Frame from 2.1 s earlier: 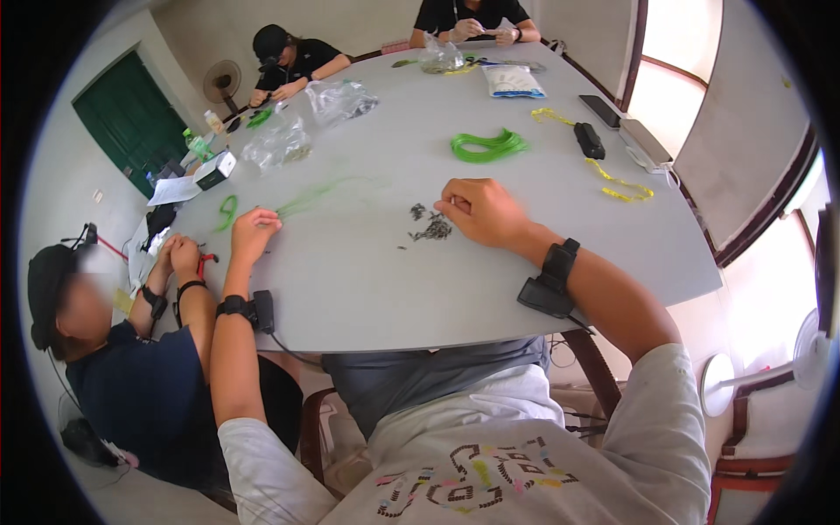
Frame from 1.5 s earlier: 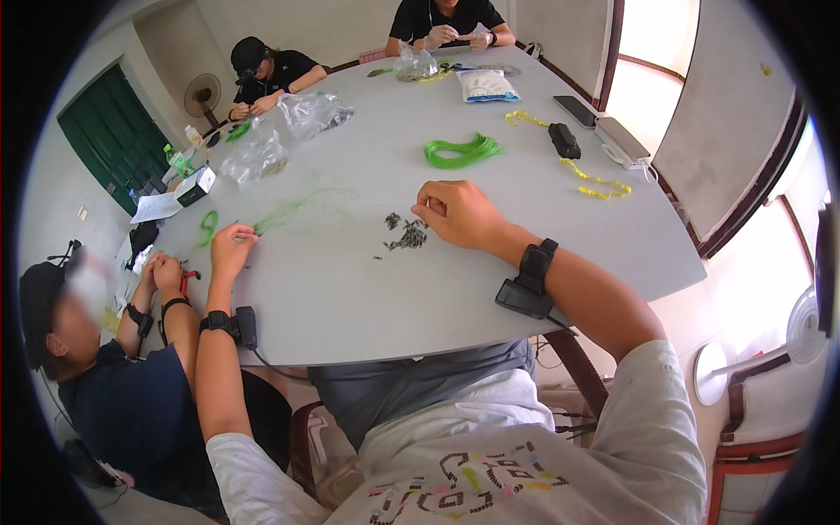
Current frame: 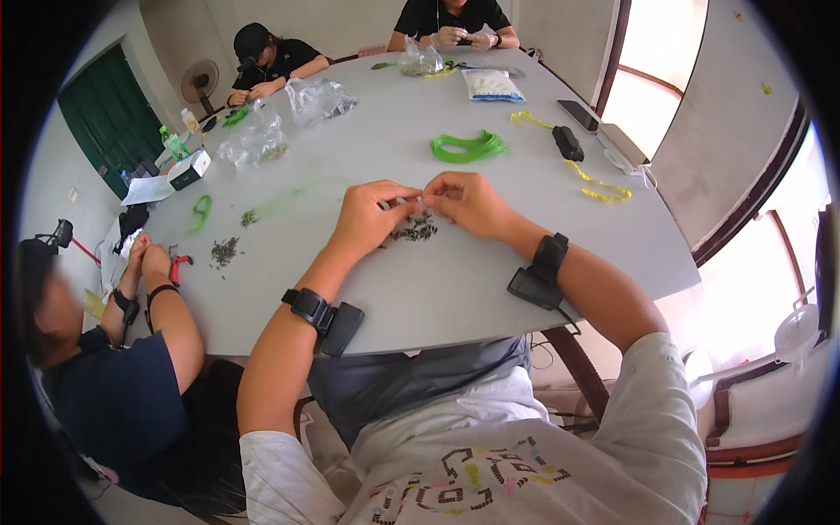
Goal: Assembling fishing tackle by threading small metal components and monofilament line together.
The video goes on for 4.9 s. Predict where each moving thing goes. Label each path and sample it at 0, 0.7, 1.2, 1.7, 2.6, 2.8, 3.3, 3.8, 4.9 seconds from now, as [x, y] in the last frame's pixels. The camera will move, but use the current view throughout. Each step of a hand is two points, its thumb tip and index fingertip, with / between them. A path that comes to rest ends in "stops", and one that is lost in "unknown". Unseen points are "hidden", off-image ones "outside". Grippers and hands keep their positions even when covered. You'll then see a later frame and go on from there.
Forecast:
small dark metal swivel: [421, 198] [413, 192] [410, 192] [407, 197] [408, 197] [405, 186] [408, 187] [412, 183] [406, 178]
single green monofilament strand: hidden hidden hidden [496, 145] [532, 105] [532, 107] [439, 176] [422, 197] [429, 189]
left hand: [420, 206]/[419, 193] [411, 196]/[410, 194] [409, 194]/[407, 192] [406, 197]/[404, 197] [408, 199]/[405, 197] [404, 188]/[402, 187] [406, 188]/[403, 186] [410, 185]/[408, 188] [402, 181]/[405, 181]
right hand: [430, 200]/[429, 201] [485, 150]/[484, 145] [502, 155]/[498, 151] [501, 149]/[497, 148] [548, 83]/[546, 86] [552, 80]/[541, 81] [447, 166]/[450, 157] [431, 193]/[431, 194] [435, 188]/[438, 193]

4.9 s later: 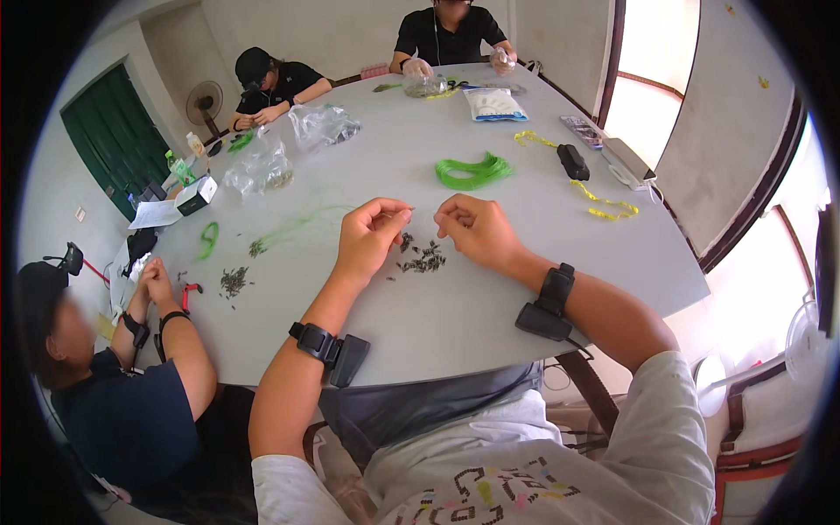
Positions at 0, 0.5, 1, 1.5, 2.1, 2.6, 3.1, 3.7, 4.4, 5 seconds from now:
small dark metal swivel: [411, 209] [413, 211] [413, 209] [414, 208] [414, 209] [412, 208] [415, 209] [422, 225] [424, 228] [428, 234]
left hand: [407, 212]/[410, 212] [409, 215]/[411, 211] [409, 215]/[410, 211] [412, 216]/[412, 212] [411, 215]/[412, 212] [410, 214]/[411, 209] [412, 214]/[413, 211] [425, 227]/[425, 229] [418, 221]/[424, 227] [426, 229]/[431, 206]
right hand: [440, 217]/[443, 221] [438, 219]/[440, 223] [438, 217]/[441, 221] [441, 216]/[444, 219] [440, 216]/[443, 220] [443, 215]/[445, 219] [442, 217]/[444, 219] [431, 230]/[425, 222] [430, 238]/[430, 230] [431, 227]/[425, 226]

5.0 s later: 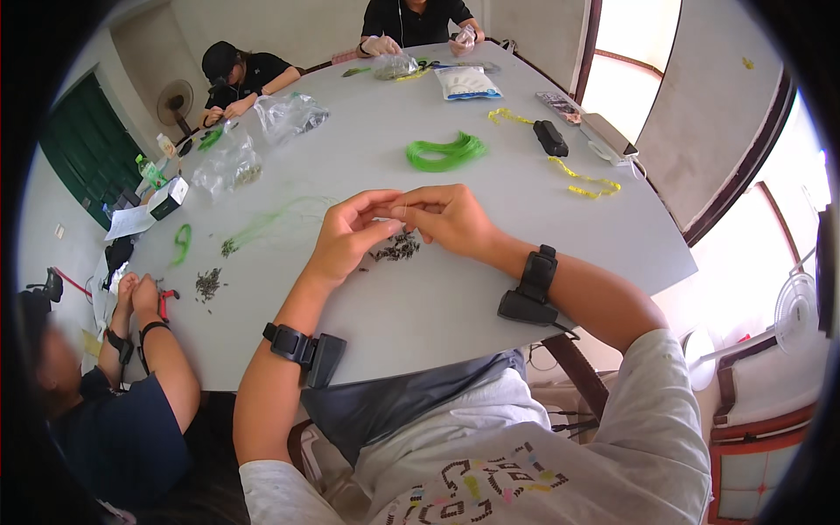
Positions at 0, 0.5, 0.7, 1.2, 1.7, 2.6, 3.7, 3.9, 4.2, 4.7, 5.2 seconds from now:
single green monofilament strand: [396, 213] [394, 211] [394, 207] [398, 200] [393, 206] [388, 216] [390, 214] [391, 213] [392, 219] [385, 210] [383, 237]
left hand: [396, 216]/[401, 191] [393, 215]/[398, 194] [385, 214]/[392, 195] [384, 215]/[389, 202] [373, 201]/[376, 190] [373, 201]/[374, 191] [365, 204]/[371, 186] [364, 205]/[373, 187] [370, 217]/[388, 196] [384, 215]/[384, 243] [366, 224]/[363, 271]
right hand: [402, 213]/[396, 213] [398, 207]/[389, 210] [402, 205]/[393, 210] [409, 192]/[410, 196] [408, 211]/[412, 215] [394, 222]/[404, 226] [403, 222]/[416, 227] [402, 216]/[415, 225] [401, 219]/[414, 223] [389, 215]/[398, 222] [397, 237]/[402, 238]

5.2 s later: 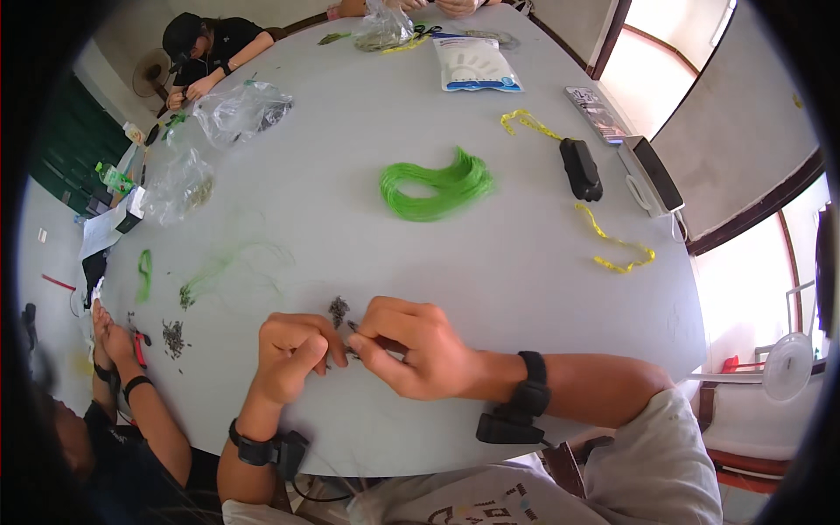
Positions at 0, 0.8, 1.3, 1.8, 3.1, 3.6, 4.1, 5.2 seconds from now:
single green monofilament strand: [345, 341] [350, 324] [344, 332] [341, 326] [344, 331] [342, 329] [334, 345] [338, 325]
left hand: [320, 336]/[326, 370] [309, 336]/[330, 365] [221, 348]/[305, 379] [210, 330]/[298, 402] [291, 338]/[311, 370] [227, 356]/[275, 385] [291, 382]/[291, 395] [324, 315]/[332, 329]
right hand: [362, 346]/[368, 344] [367, 329]/[375, 336] [353, 336]/[360, 342] [360, 317]/[370, 331] [353, 341]/[363, 339] [352, 333]/[362, 337] [345, 346]/[354, 346] [351, 333]/[358, 323]

